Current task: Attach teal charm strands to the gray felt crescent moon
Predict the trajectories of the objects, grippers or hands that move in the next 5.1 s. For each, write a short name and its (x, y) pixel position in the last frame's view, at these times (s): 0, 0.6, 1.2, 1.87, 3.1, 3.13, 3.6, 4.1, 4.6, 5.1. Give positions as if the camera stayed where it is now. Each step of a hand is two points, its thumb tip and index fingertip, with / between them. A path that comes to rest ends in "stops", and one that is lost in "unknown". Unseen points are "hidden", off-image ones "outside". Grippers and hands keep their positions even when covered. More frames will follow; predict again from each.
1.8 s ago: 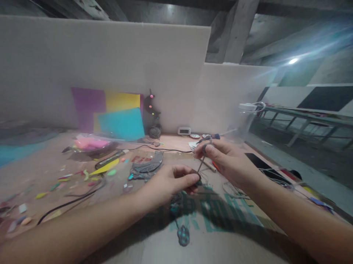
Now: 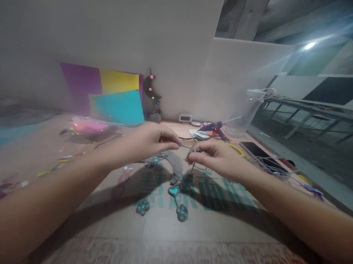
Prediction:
gray yarn strand with teal heart and paw charms: (192, 166) (187, 167) (192, 198) (194, 188) (205, 178) (205, 178) (201, 178) (205, 163) (199, 147) (193, 152)
gray felt crescent moon with a heart strand: (175, 163) (175, 163) (175, 163) (175, 163) (175, 163) (175, 163) (179, 162) (187, 110) hidden hidden
gray felt crescent moon with several charm strands: (153, 159) (153, 159) (153, 159) (149, 134) (139, 140) (139, 142) (140, 140) stops
left hand: (179, 146)/(180, 148) (191, 148)/(189, 153) (157, 141)/(152, 145) (156, 130)/(149, 132) (151, 128)/(145, 130) (154, 133)/(149, 135) (169, 157)/(166, 153) (171, 102)/(168, 102) (178, 68)/(170, 68) (181, 84)/(178, 85)
right hand: (186, 155)/(189, 165) (186, 156)/(184, 158) (194, 171)/(197, 176) (192, 165)/(194, 171) (205, 162)/(207, 169) (205, 162)/(207, 168) (203, 161)/(206, 167) (208, 144)/(209, 152) (202, 127)/(201, 131) (195, 133)/(200, 138)

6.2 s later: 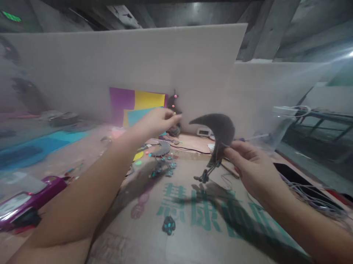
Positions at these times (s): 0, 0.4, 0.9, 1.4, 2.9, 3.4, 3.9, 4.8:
gray yarn strand with teal heart and paw charms: (213, 166) (217, 169) (224, 168) (226, 162) (225, 163) (226, 164) (221, 167) (213, 169)
gray felt crescent moon with a heart strand: (222, 127) (219, 131) (230, 128) (234, 123) (237, 124) (239, 125) (234, 124) (229, 122)
gray felt crescent moon with several charm strands: (163, 150) (167, 148) (172, 141) (181, 114) (179, 125) (167, 153) stops
left hand: (181, 119)/(176, 129) (171, 149)/(169, 146) (175, 142)/(169, 143) (186, 123)/(183, 124) (179, 129)/(175, 130) (188, 145)/(182, 143) (219, 144)/(213, 143) (218, 140)/(213, 139)
right hand: (221, 148)/(218, 147) (219, 150)/(216, 150) (223, 148)/(220, 147) (225, 144)/(222, 144) (227, 143)/(223, 145) (225, 145)/(221, 145) (219, 152)/(218, 150) (215, 155)/(213, 154)

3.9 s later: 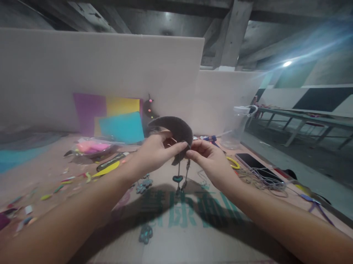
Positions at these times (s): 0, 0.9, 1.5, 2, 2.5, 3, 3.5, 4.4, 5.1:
gray yarn strand with teal heart and paw charms: (188, 166) (182, 169) (187, 168) (190, 167) (190, 168) (183, 164) (177, 162) (170, 155) (171, 158)
gray felt crescent moon with a heart strand: (181, 128) (179, 125) (179, 127) (183, 127) (182, 134) (172, 123) (170, 121) (157, 111) (160, 113)
left hand: (186, 145)/(183, 144) (184, 142)/(182, 141) (187, 141)/(185, 139) (187, 143)/(186, 145) (193, 146)/(188, 147) (183, 136)/(179, 138) (181, 135)/(177, 133) (168, 125)/(166, 123) (170, 129)/(168, 125)
right hand: (185, 152)/(186, 150) (182, 155)/(183, 154) (188, 150)/(191, 156) (188, 149)/(192, 155) (188, 152)/(196, 155) (181, 156)/(184, 160) (187, 146)/(191, 144) (185, 149)/(182, 144) (184, 152)/(178, 147)

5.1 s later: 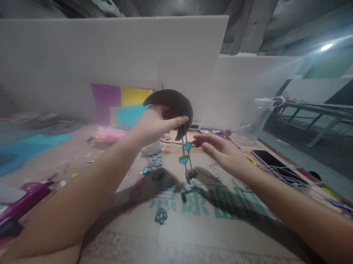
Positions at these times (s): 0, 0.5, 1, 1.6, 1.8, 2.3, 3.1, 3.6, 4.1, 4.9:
gray yarn strand with teal heart and paw charms: (188, 148) (176, 138) (169, 136) (165, 133) (164, 132) (158, 129) (171, 135) (181, 140) (184, 141) (178, 140)
gray felt crescent moon with a heart strand: (178, 102) (166, 86) (160, 77) (149, 73) (144, 67) (137, 63) (162, 86) (174, 97) (174, 97) (169, 92)
gray felt crescent moon with several charm strands: (153, 149) (153, 149) (162, 134) (180, 104) (181, 100) (181, 97) (154, 145) stops
left hand: (189, 118)/(186, 115) (181, 106)/(175, 104) (176, 98)/(169, 98) (168, 93)/(164, 93) (165, 90)/(161, 92) (156, 87)/(152, 88) (174, 99)/(172, 99) (185, 110)/(182, 106) (184, 110)/(181, 108) (179, 108)/(176, 106)
right hand: (201, 144)/(194, 139) (158, 136)/(159, 135) unknown

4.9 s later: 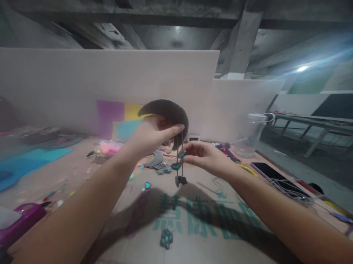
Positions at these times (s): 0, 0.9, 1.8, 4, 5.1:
gray yarn strand with teal heart and paw charms: (182, 156) (218, 190) (197, 202) stops
gray felt crescent moon with a heart strand: (174, 113) (207, 140) (190, 174) stops
blue hot glue gun: (224, 148) (224, 148) (224, 148) hidden (213, 167)
left hand: (184, 127)/(180, 124) (217, 154)/(207, 160) (188, 169)/(191, 171) (185, 171)/(185, 171) (186, 171)/(186, 172)
right hand: (180, 160)/(179, 154) (210, 173)/(216, 180) (191, 180)/(198, 187) unknown

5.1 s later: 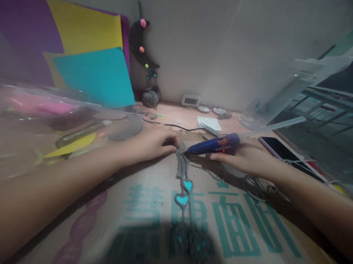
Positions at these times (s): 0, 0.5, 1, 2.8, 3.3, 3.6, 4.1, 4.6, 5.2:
blue hot glue gun: (218, 145) (221, 148) (223, 150) (250, 112) (234, 114) (230, 117) stops
left hand: (176, 148)/(176, 148) (176, 148)/(176, 149) (176, 148)/(175, 149) (175, 146)/(176, 147) (182, 151)/(182, 153) (183, 153)/(182, 155) (180, 150)/(178, 152) stops
right hand: (209, 154)/(211, 151) (211, 157)/(213, 155) (214, 160)/(219, 159) (233, 117)/(229, 129) (225, 119)/(227, 124) (228, 130)/(235, 127) (194, 202)/(188, 183) (201, 198)/(185, 191) (195, 197)/(186, 194)

